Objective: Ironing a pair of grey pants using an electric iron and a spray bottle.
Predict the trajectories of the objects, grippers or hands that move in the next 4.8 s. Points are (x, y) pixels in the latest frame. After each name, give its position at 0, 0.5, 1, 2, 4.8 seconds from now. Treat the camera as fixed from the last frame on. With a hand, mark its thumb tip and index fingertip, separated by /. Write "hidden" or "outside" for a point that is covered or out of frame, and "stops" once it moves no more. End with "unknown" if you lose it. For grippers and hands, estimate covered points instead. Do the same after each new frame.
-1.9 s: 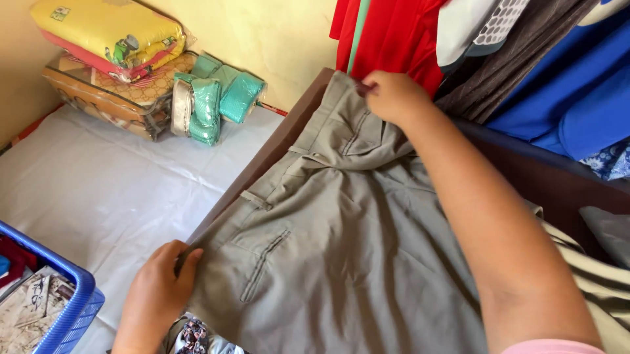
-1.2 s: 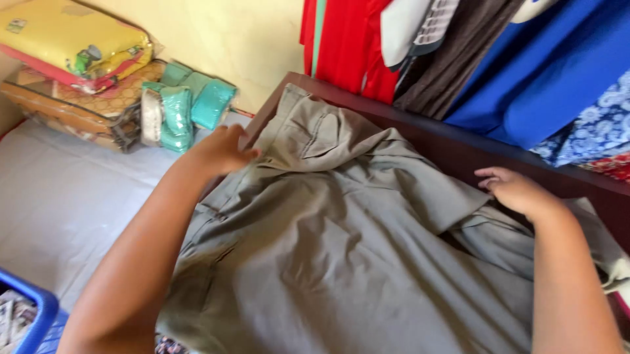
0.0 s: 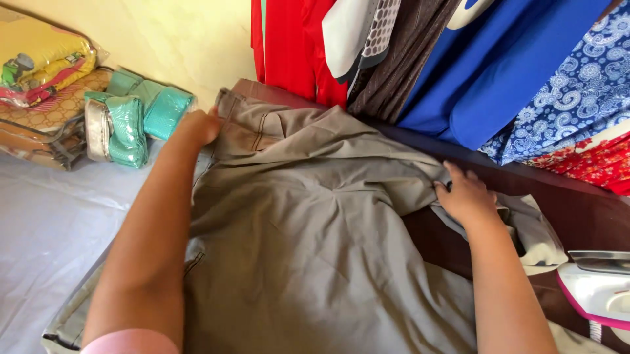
grey pants: (325, 236) (315, 238) (310, 235) (299, 237) (324, 263)
left hand: (215, 105)/(196, 118) (201, 148)/(186, 152) (206, 163)/(184, 176) (161, 191)/(147, 199) unknown
right hand: (437, 183)/(449, 161) (436, 180)/(445, 166) (436, 178)/(447, 166) (450, 174)/(455, 168) outside

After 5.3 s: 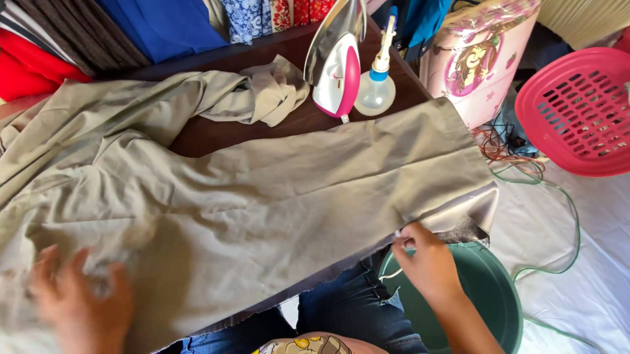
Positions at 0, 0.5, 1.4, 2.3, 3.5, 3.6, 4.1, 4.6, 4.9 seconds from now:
clear spray bottle with blue trigger: (375, 87) (375, 87) (375, 87) (375, 87) (356, 124) (316, 140) (270, 108) (211, 83) (260, 84)
white iron power cord: (398, 246) (468, 229) (484, 140) (463, 106) hidden hidden hidden hidden hidden
left hand: (98, 271)/(74, 256) (161, 260)/(131, 236) (161, 263)/(132, 238) (160, 263)/(133, 240) (158, 264)/(128, 241) (157, 265)/(128, 241) (161, 267)/(131, 245) stops
right hand: (396, 243)/(407, 241) (477, 191)/(482, 186) (471, 118)/(465, 118) (449, 91)/(453, 101) (352, 112)/(360, 89) (309, 131)/(315, 109) (252, 97)/(268, 84) (199, 76)/(199, 49) (249, 78)/(261, 57)

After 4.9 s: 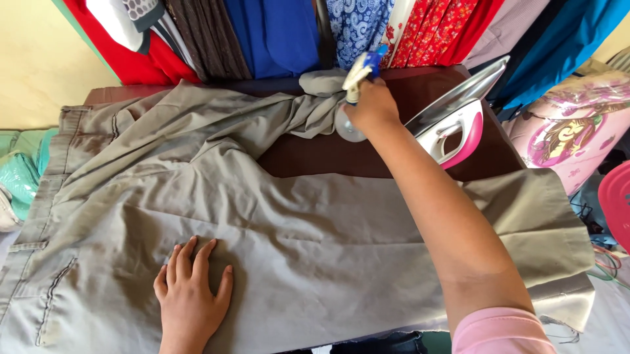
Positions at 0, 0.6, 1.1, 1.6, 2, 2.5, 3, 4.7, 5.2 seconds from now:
pink and white electric iron: (453, 123) (453, 123) (442, 125) (487, 94) (491, 87) (482, 88) stops
clear spray bottle with blue trigger: (351, 114) (371, 110) (371, 110) (371, 110) (371, 110) (371, 110) (373, 99) (413, 107) (413, 107)
right hand: (345, 107)/(361, 89) (369, 137)/(388, 123) (448, 148)/(458, 126) (490, 112)/(514, 111) (499, 100)/(513, 99) (462, 98)/(492, 81) (361, 127)/(391, 93) (559, 230)/(569, 230) (592, 237)/(595, 246)

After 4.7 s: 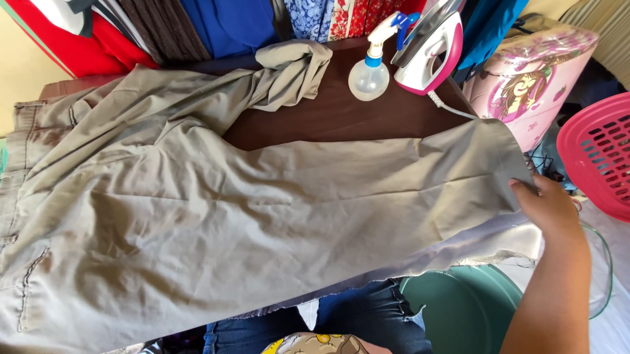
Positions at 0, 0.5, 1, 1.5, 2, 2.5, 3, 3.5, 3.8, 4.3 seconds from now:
grey pants: (217, 202) (217, 207) (213, 204) (240, 212) (245, 186) (234, 184) (232, 192) (219, 203) (220, 200) (225, 200)
right hand: (517, 184)/(527, 185) (547, 188)/(550, 196) (535, 194)/(541, 207) (507, 144)/(512, 150) (525, 85)/(529, 90) (383, 208)/(380, 176) (496, 187)/(508, 171) (496, 183)/(511, 174) (500, 184)/(515, 176) (505, 185)/(519, 178)

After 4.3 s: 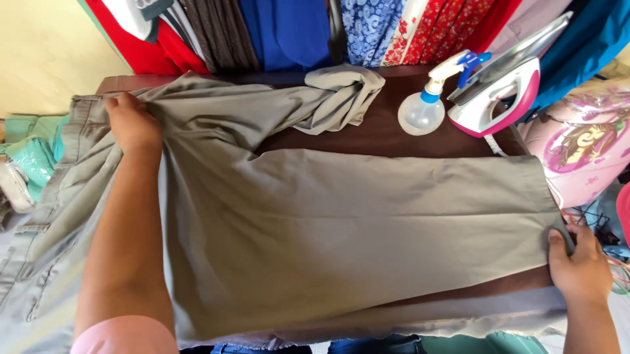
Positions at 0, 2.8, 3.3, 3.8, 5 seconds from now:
grey pants: (256, 206) (265, 207) (262, 203) (242, 215) (259, 207)
left hand: (144, 114)/(144, 111) (7, 257)/outside outside (86, 257)/(55, 239) (165, 240)/(150, 206)

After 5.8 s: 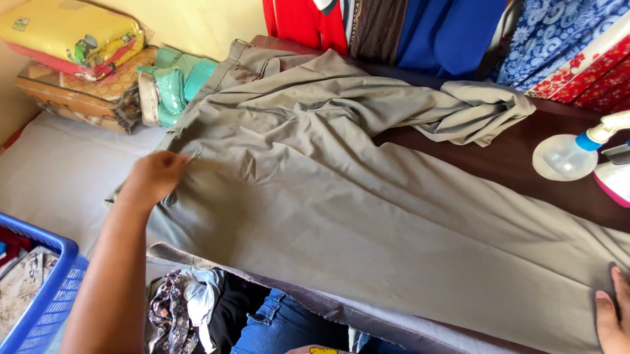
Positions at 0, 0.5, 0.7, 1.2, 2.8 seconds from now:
left hand: (176, 155)/(171, 161) (193, 172)/(171, 191) (185, 180)/(174, 199) (169, 172)/(165, 173) (182, 122)/(175, 122)

